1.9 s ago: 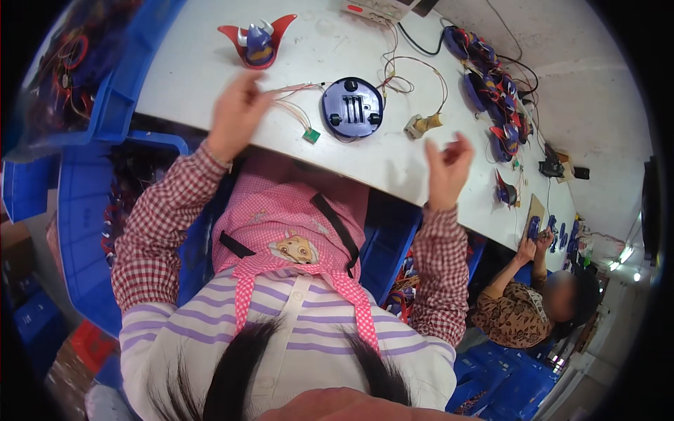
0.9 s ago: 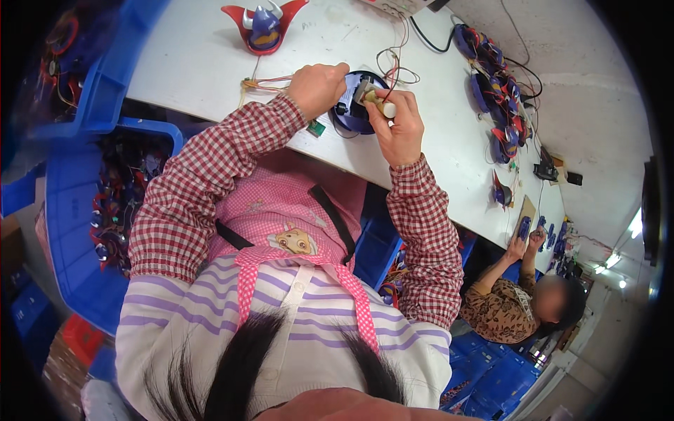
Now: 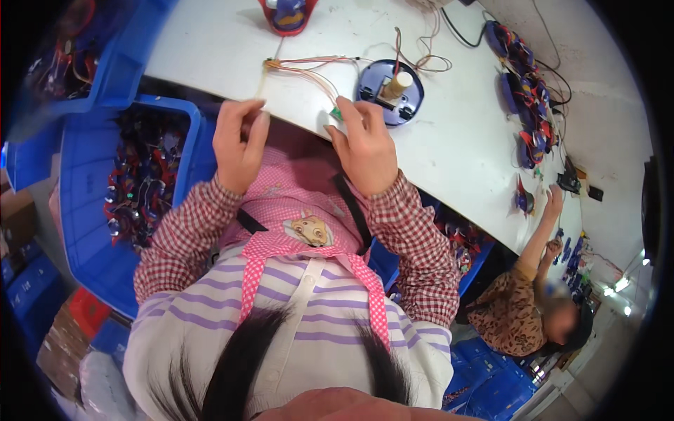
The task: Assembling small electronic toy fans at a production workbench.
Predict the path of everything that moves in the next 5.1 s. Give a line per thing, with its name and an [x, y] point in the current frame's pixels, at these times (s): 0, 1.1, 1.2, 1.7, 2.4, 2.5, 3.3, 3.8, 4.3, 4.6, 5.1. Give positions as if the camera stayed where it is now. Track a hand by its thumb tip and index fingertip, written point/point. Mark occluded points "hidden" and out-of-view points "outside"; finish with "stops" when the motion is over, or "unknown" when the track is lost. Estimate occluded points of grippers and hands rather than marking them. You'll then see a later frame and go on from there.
small wired green and tan circuit board: [337, 113] [329, 100] [328, 100] [320, 107] [331, 104] [332, 104] hidden hidden hidden hidden [301, 113]
small round disc on yellow wires: hidden [247, 123] [247, 123] [247, 123] [253, 133] [257, 145] [236, 146] [243, 138] [247, 138] [256, 134] [289, 131]
left hand: [268, 120]/[267, 104] [275, 58]/[281, 48] [275, 57]/[281, 48] [241, 102]/[224, 74] [262, 132]/[259, 121] [263, 142]/[268, 133] [239, 147]/[247, 133] [243, 140]/[249, 126] [246, 137]/[253, 127] [264, 129]/[271, 122] [297, 114]/[297, 121]
right hand: [338, 130]/[348, 105] [337, 96]/[331, 86] [336, 97]/[329, 87] [332, 100]/[320, 95] [335, 98]/[330, 91] [329, 101]/[333, 86] [267, 57]/[266, 53] [266, 63]/[263, 52] [355, 75]/[349, 58] [342, 87]/[341, 74] [322, 118]/[319, 110]

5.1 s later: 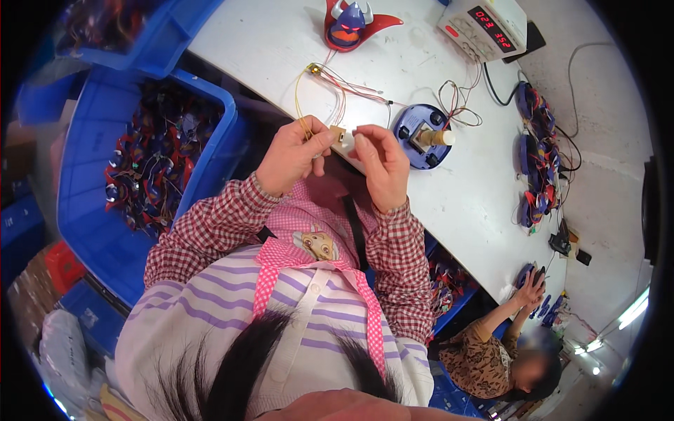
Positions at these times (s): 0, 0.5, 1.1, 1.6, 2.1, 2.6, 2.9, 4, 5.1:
wired test probe with tan handle: [433, 138] [433, 138] [433, 138] [433, 138] [433, 138] [433, 138] [433, 132] [472, 154] [472, 154]
round purple toy base: [423, 137] [423, 137] [423, 137] [423, 137] [423, 137] [423, 137] [416, 133] [423, 138] [409, 160]
purple horned toy head with red collar: [350, 25] [350, 25] [350, 25] [350, 25] [350, 25] [350, 25] [350, 25] [356, 26] [408, 120]
small wired green and tan circuit board: [337, 134] [336, 143] [341, 143] [344, 142] [343, 143] [389, 130] hidden hidden hidden
small round disc on yellow wires: [319, 147] hidden hidden hidden hidden [332, 157] [324, 151] [292, 126] hidden
left hand: [332, 134]/[330, 140] [333, 144]/[327, 150] [335, 142]/[331, 148] [338, 141]/[333, 150] [337, 139]/[335, 145] [352, 170]/[346, 143] [403, 151]/[417, 89] [355, 47]/[332, 17] [404, 164]/[404, 103]
right hand: [355, 144]/[354, 135] [345, 155]/[346, 147] [346, 156]/[346, 146] [347, 156]/[349, 147] [345, 157]/[349, 147] [428, 164]/[440, 154] [413, 129]/[430, 116] [333, 94]/[334, 70] [435, 143]/[454, 124]

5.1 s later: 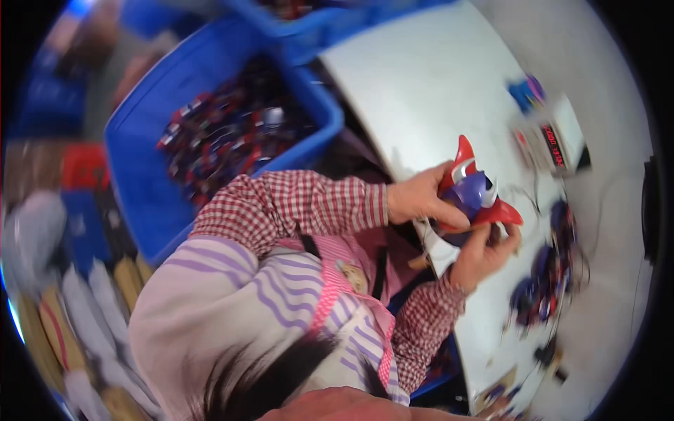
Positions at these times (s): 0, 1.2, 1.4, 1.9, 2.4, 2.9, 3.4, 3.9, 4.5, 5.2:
purple horned toy head with red collar: [474, 193] [178, 149] hidden hidden hidden hidden hidden hidden hidden hidden
round purple toy base: [528, 290] [528, 290] [528, 290] [528, 290] [520, 282] [497, 282] [515, 279] [487, 296] [463, 253] [468, 242]
purple horned toy head with red collar: [532, 298] [532, 298] [532, 298] [532, 298] [521, 290] [498, 283] [502, 270] [476, 265] [426, 146] [441, 102]
small wired green and tan circuit board: hidden hidden hidden hidden hidden hidden hidden hidden [448, 220] [462, 163]
left hand: [461, 224]/[473, 180] [184, 164]/[182, 155] [188, 175]/[187, 170] [283, 134]/[288, 121] [505, 303]/[506, 286] [499, 287]/[489, 258] [495, 290]/[486, 244] [473, 280]/[474, 237] [423, 161]/[426, 134] [427, 113]/[425, 93]
right hand: [483, 219]/[502, 208] [370, 224]/[378, 214] [350, 225]/[361, 214] [502, 295]/[508, 291] [537, 288]/[537, 289] [514, 290]/[509, 286] [511, 291]/[516, 286] [483, 308]/[490, 306] [472, 269]/[473, 261] [506, 238]/[514, 240]

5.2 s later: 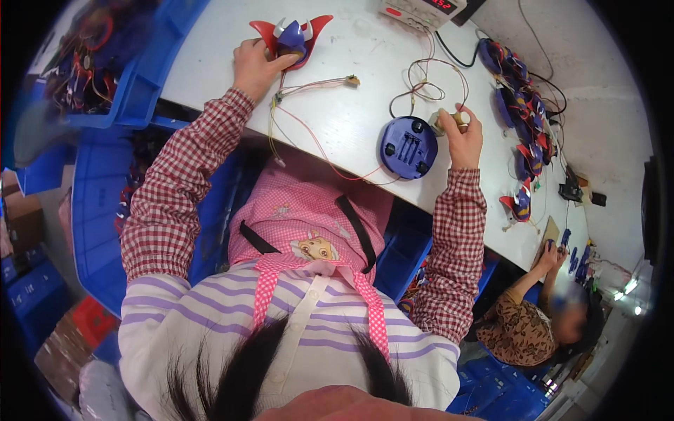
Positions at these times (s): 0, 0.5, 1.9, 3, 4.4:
wired test probe with tan handle: [450, 122] [446, 127] [415, 151] stops
small wired green and tan circuit board: [353, 80] [353, 80] [353, 80] [334, 137] [329, 134]
left hand: [288, 60]/[275, 44] [380, 98]/[381, 78] [397, 120]/[390, 114] [316, 132]/[325, 125] [264, 130]/[253, 116]
right hand: [449, 115]/[461, 111] [454, 123]/[451, 117] [411, 148]/[417, 142] [343, 133]/[335, 127] [339, 128]/[333, 123]

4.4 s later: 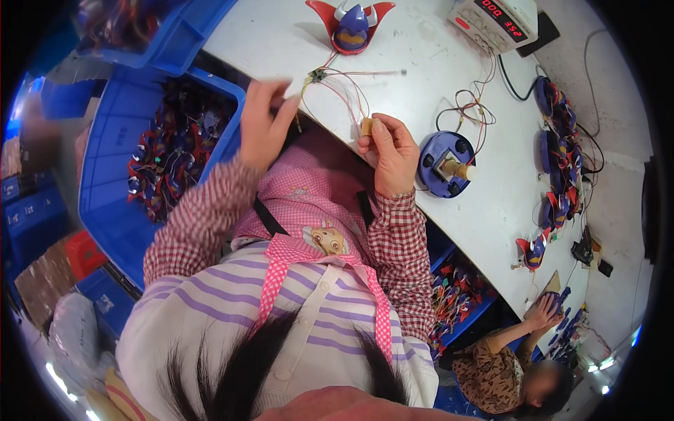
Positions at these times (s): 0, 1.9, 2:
small wired green and tan circuit board: [366, 127] [350, 144] [351, 144]
left hand: [301, 108]/[293, 90] [341, 135]/[340, 143] [341, 136]/[340, 144]
right hand: [380, 124]/[374, 117] [350, 146]/[351, 139] [351, 145]/[352, 139]

